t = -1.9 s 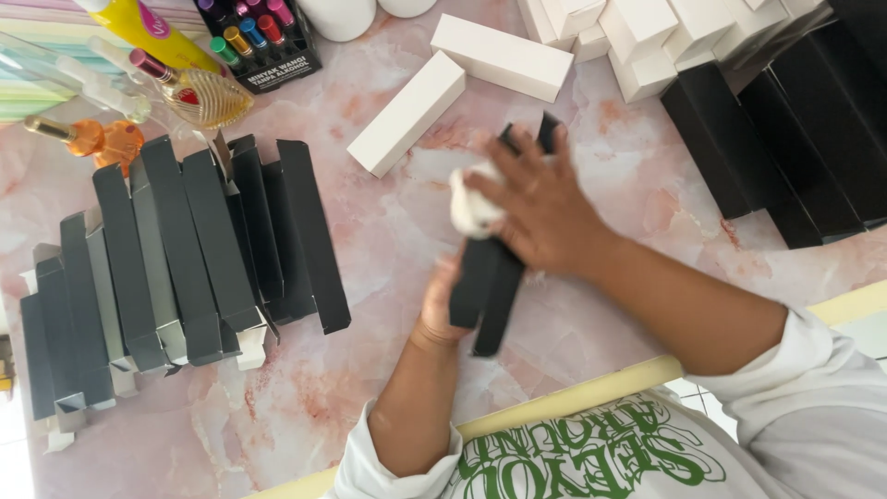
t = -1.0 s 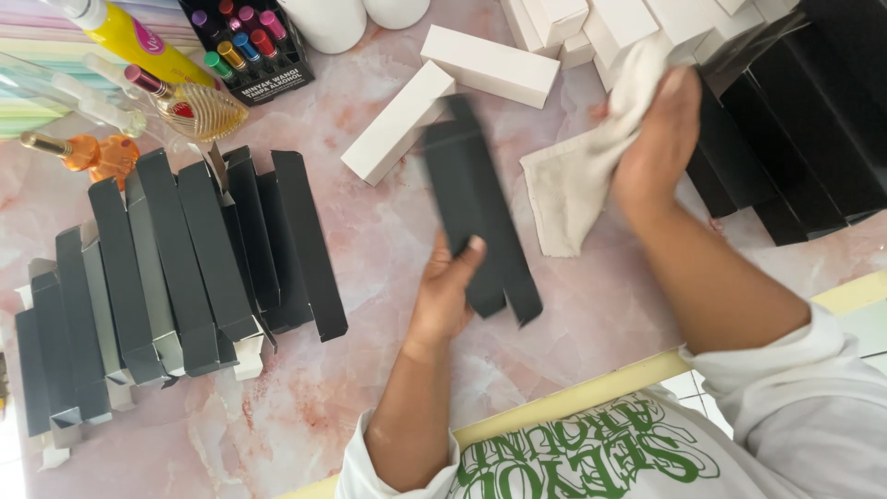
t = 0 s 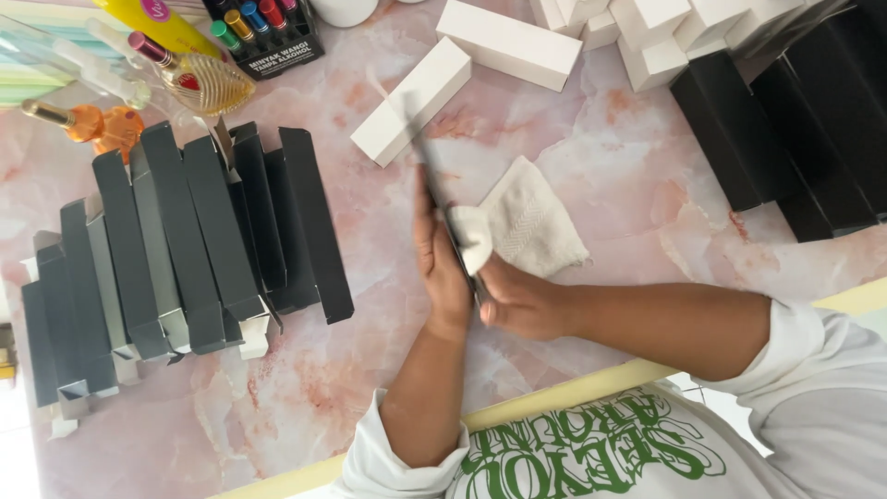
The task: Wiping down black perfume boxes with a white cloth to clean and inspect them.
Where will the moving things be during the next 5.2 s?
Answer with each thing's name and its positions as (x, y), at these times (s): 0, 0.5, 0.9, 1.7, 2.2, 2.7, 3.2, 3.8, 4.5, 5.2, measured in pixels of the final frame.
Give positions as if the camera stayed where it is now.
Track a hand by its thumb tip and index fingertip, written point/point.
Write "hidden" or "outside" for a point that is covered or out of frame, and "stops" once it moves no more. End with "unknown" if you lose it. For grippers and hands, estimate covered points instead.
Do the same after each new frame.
black perfume box: (443, 205) (492, 191) (519, 252) (519, 194) (352, 198) (353, 186) (354, 214) (264, 223) (274, 211) (274, 211)
white cloth: (524, 222) (553, 243) (557, 201) (578, 180) (493, 212) (499, 213) (497, 237) stops
left hand: (441, 212)/(412, 169) (457, 233)/(508, 219) (509, 266)/(528, 208) (516, 233)/(494, 184) (381, 215)/(366, 197) (379, 226)/(362, 209) (380, 278)/(276, 265) (372, 319)/(309, 274) (479, 203)/(467, 166) outside
right hand: (462, 318)/(445, 219) (446, 344)/(414, 281) (541, 164)/(543, 97) (579, 112)/(588, 66) (469, 263)/(467, 251) (477, 273)/(465, 265) (380, 200)/(365, 129) (242, 199)/(266, 126) (499, 211)/(488, 150) outside

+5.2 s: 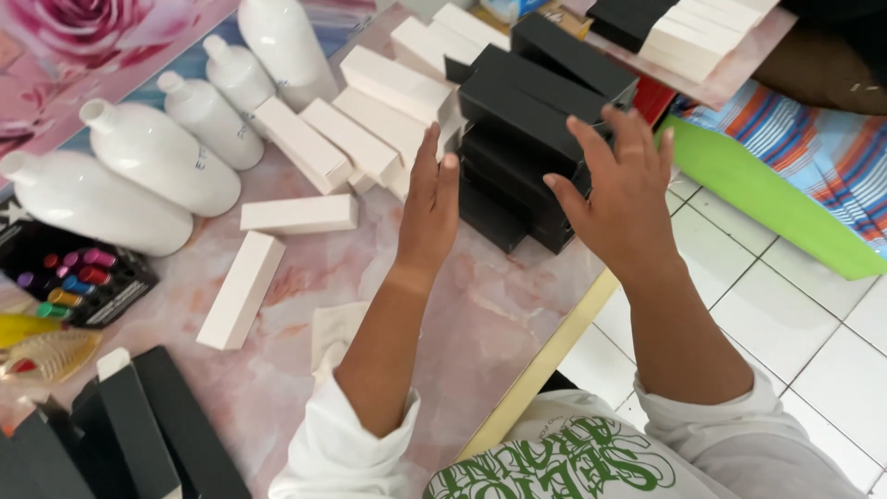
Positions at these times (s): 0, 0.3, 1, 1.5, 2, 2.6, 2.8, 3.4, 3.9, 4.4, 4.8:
black perfume box: (534, 118) (517, 142) (317, 264) (325, 256) (319, 278) (325, 274) (319, 273) (337, 271) (342, 264) (329, 275) (330, 256)
left hand: (448, 157)/(436, 126) (456, 116)/(442, 101) (273, 332)/(232, 320) (271, 334)/(229, 323) (261, 331)/(245, 326) (264, 327)/(238, 323) (262, 327)/(237, 321) (242, 333)/(246, 312) (259, 326)/(260, 314) (229, 337)/(234, 325) (279, 327)/(234, 327)
right hand: (553, 178)/(572, 124) (557, 186)/(563, 161) (338, 230)/(337, 203) (343, 229)/(340, 201) (348, 257)/(345, 229) (361, 236)/(352, 227) (362, 241)/(346, 227) (364, 218)/(354, 224) (370, 225)/(359, 223) (356, 267)/(375, 258) (357, 239)/(384, 238)

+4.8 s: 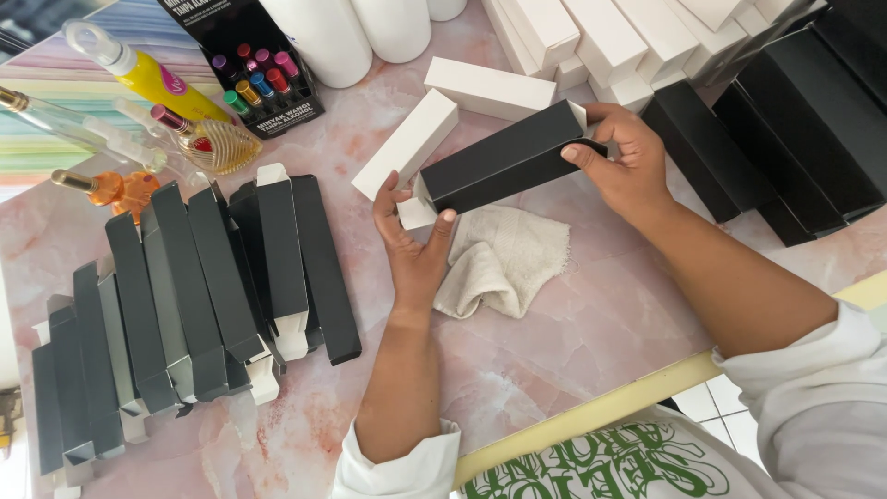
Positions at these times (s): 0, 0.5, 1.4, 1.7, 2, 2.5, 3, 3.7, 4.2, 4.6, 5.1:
white cloth: (502, 262) (502, 262) (493, 265) (589, 140) (480, 262) (486, 219) (551, 192) (521, 191) (546, 165) (499, 247) (477, 270)
black perfume box: (502, 158) (516, 158) (388, 150) (480, 217) (530, 212) (520, 223) (511, 229) (505, 237) (506, 233) (512, 220) (512, 218)
left hand: (451, 211)/(406, 193) (451, 214)/(436, 234) (409, 236)/(394, 227) (453, 260)/(443, 239) (466, 263)/(450, 234) (463, 303)/(443, 243) (465, 301)/(441, 245) (465, 301)/(439, 239) stops
right hand: (563, 146)/(595, 156) (581, 148)/(625, 108) (496, 294)/(485, 267) (592, 141)/(610, 114) (487, 276)/(486, 262) (492, 249)/(482, 223) (568, 205)/(544, 200) (527, 214)/(513, 198) (546, 187)/(538, 170) (508, 262)/(500, 258) (473, 286)/(466, 276)

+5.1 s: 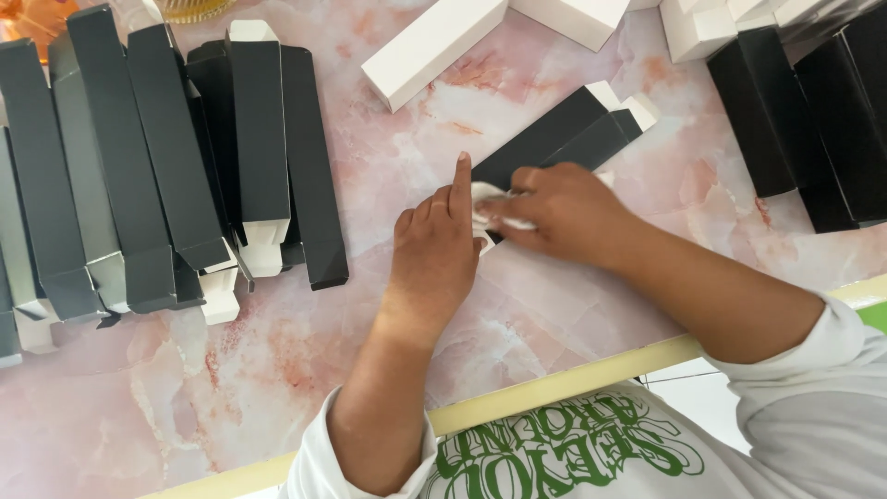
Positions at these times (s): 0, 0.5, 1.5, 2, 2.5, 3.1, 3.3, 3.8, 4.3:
white cloth: (493, 208) (493, 221) (576, 112) (508, 169) (496, 177) (576, 144) (498, 213) (549, 112) (579, 91)
black perfume box: (554, 152) (554, 151) (540, 168) (551, 154) (553, 151) (538, 163) (547, 150) (535, 167) (536, 166)
right hand: (493, 225)/(486, 212) (492, 248)/(490, 235) (586, 142)/(575, 126) (516, 194)/(504, 175) (504, 204)/(488, 185) (587, 161)/(579, 151) (512, 230)/(498, 217) (555, 145)/(547, 124) (577, 117)/(575, 102)

